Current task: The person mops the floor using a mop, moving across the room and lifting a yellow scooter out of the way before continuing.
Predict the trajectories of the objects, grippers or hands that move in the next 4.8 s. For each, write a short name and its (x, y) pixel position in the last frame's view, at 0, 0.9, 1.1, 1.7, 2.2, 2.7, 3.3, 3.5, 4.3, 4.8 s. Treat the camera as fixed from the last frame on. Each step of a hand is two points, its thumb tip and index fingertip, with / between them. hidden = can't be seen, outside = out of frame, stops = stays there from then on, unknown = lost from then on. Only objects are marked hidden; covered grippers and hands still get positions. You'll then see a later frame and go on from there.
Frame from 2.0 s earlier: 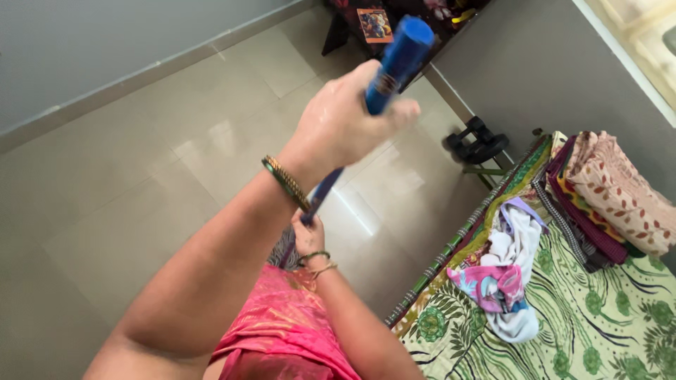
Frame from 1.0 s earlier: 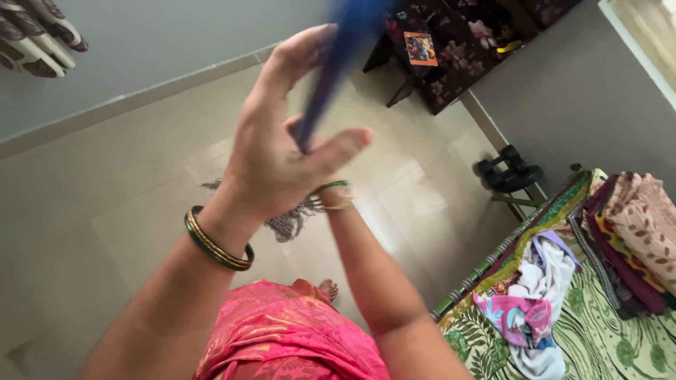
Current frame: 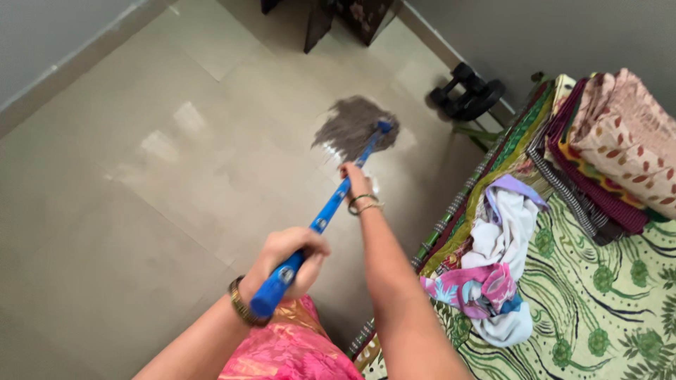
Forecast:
blue-handled string mop: (341, 192) outside outside (207, 297) (352, 222) (300, 235) (289, 207) (333, 179) (368, 206) (303, 239)
left hand: (317, 252)/(324, 251) outside outside outside (332, 323)/(349, 311) (282, 184)/(307, 140) (237, 98)/(242, 97) (269, 134)/(272, 135) (324, 177)/(337, 169) (295, 127)/(288, 129)
right hand: (347, 164)/(343, 171) (129, 321)/(139, 305) (49, 347)/(63, 332) (236, 251)/(234, 249) (355, 191)/(351, 193) (307, 227)/(311, 227) (306, 209)/(309, 208) (339, 173)/(339, 171) (365, 217)/(374, 207) (303, 263)/(315, 252)

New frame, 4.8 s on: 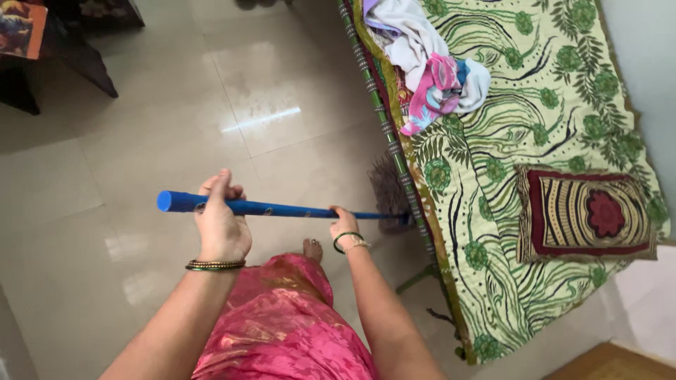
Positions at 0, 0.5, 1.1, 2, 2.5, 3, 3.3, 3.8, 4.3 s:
blue-handled string mop: (320, 213) (254, 210) (215, 258) (361, 207) (341, 273) (229, 358) outside (220, 352) (336, 250)
left hand: (225, 172)/(222, 179) (201, 305)/(180, 265) outside (356, 273)/(364, 269) (313, 339)/(321, 333) outside outside outside (339, 343)/(327, 357)
right hand: (333, 221)/(330, 206) (264, 195)/(265, 189) (201, 237)/(199, 231) (356, 187)/(355, 185) (348, 247)/(350, 241) (228, 281)/(228, 274) (171, 336)/(168, 329) (226, 297)/(221, 289) (332, 217)/(328, 211)

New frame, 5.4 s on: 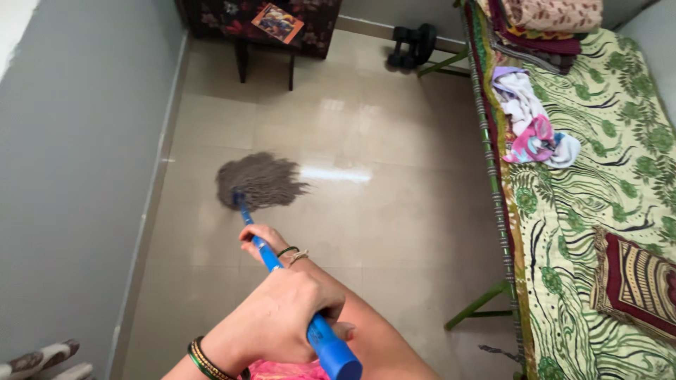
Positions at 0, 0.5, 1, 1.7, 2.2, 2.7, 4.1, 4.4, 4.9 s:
blue-handled string mop: (263, 249) (321, 265) (444, 260) (374, 309) outside (376, 365) outside outside outside
left hand: (346, 337)/(315, 325) (409, 326)/(369, 319) (482, 283)/(463, 289) outside outside outside outside outside outside
right hand: (242, 245)/(243, 237) (293, 273)/(287, 262) (423, 255)/(423, 247) (346, 291)/(349, 280) (231, 358)/(236, 341) (332, 333)/(331, 327) (335, 344)/(341, 335) (300, 373)/(306, 365) outside

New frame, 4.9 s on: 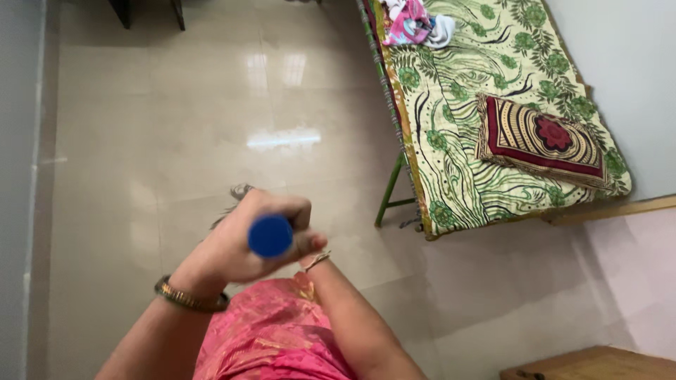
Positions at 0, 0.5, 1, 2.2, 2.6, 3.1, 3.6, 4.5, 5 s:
blue-handled string mop: (269, 230) (345, 251) (264, 234) outside (112, 106) (208, 130) (74, 220) outside (108, 334)
left hand: (324, 237)/(286, 242) (345, 211)/(324, 228) (218, 223)/(184, 239) outside (56, 81)/(43, 99) (166, 128)/(154, 136) outside outside outside
right hand: (263, 225)/(269, 219) (346, 254)/(348, 252) (276, 228)/(277, 225) (60, 202)/(52, 193) (136, 115)/(143, 117) (231, 122)/(233, 131) (136, 218)/(119, 210) outside (127, 293)/(122, 288)

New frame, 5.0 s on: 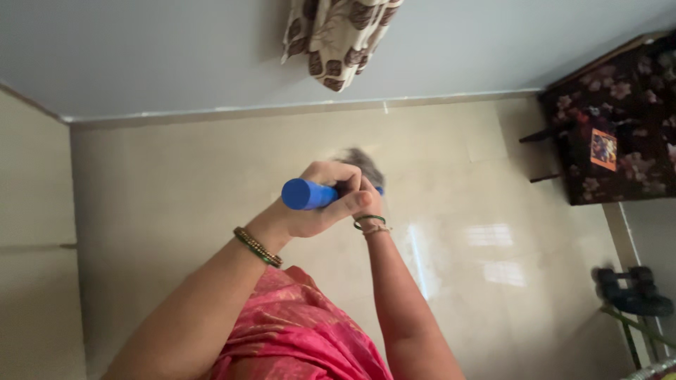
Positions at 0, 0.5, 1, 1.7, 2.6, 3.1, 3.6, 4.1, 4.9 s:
blue-handled string mop: (343, 192) (242, 247) (114, 328) outside outside outside outside outside outside
left hand: (373, 195)/(340, 200) (181, 343)/(154, 345) outside outside outside outside outside outside outside
right hand: (346, 184)/(347, 178) (268, 216)/(266, 212) (148, 287)/(141, 278) outside/(94, 379) (231, 350)/(229, 347) outside outside (346, 324)/(347, 319) outside

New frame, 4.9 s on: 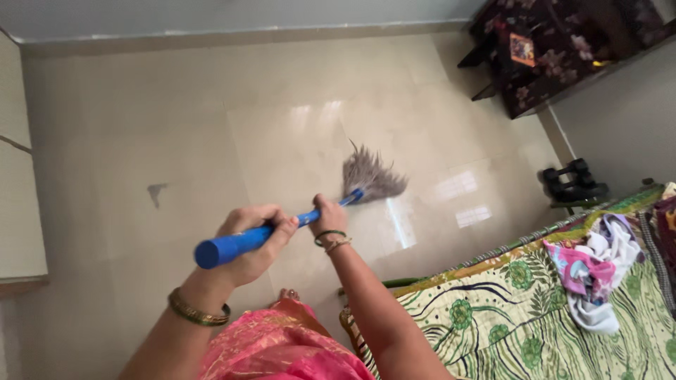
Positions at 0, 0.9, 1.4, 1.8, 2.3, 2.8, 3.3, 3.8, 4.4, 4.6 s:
blue-handled string mop: (309, 216) (116, 377) (282, 215) (337, 166) (405, 192) (410, 249) (307, 215) (197, 212) (230, 267) (273, 275)
left hand: (293, 221)/(284, 233) outside (286, 271)/(254, 279) (365, 222)/(332, 210) (419, 208)/(398, 207) (405, 249)/(395, 245) (302, 199)/(275, 200) (260, 224)/(217, 219) (252, 296)/(220, 304) (234, 299)/(217, 316)
right hand: (314, 212)/(315, 205) (163, 342)/(165, 328) (281, 209)/(281, 204) (323, 166)/(324, 160) (386, 195)/(388, 191) (400, 254)/(407, 248) (296, 222)/(302, 217) (235, 189)/(227, 192) (247, 266)/(242, 255) (282, 260)/(280, 254)

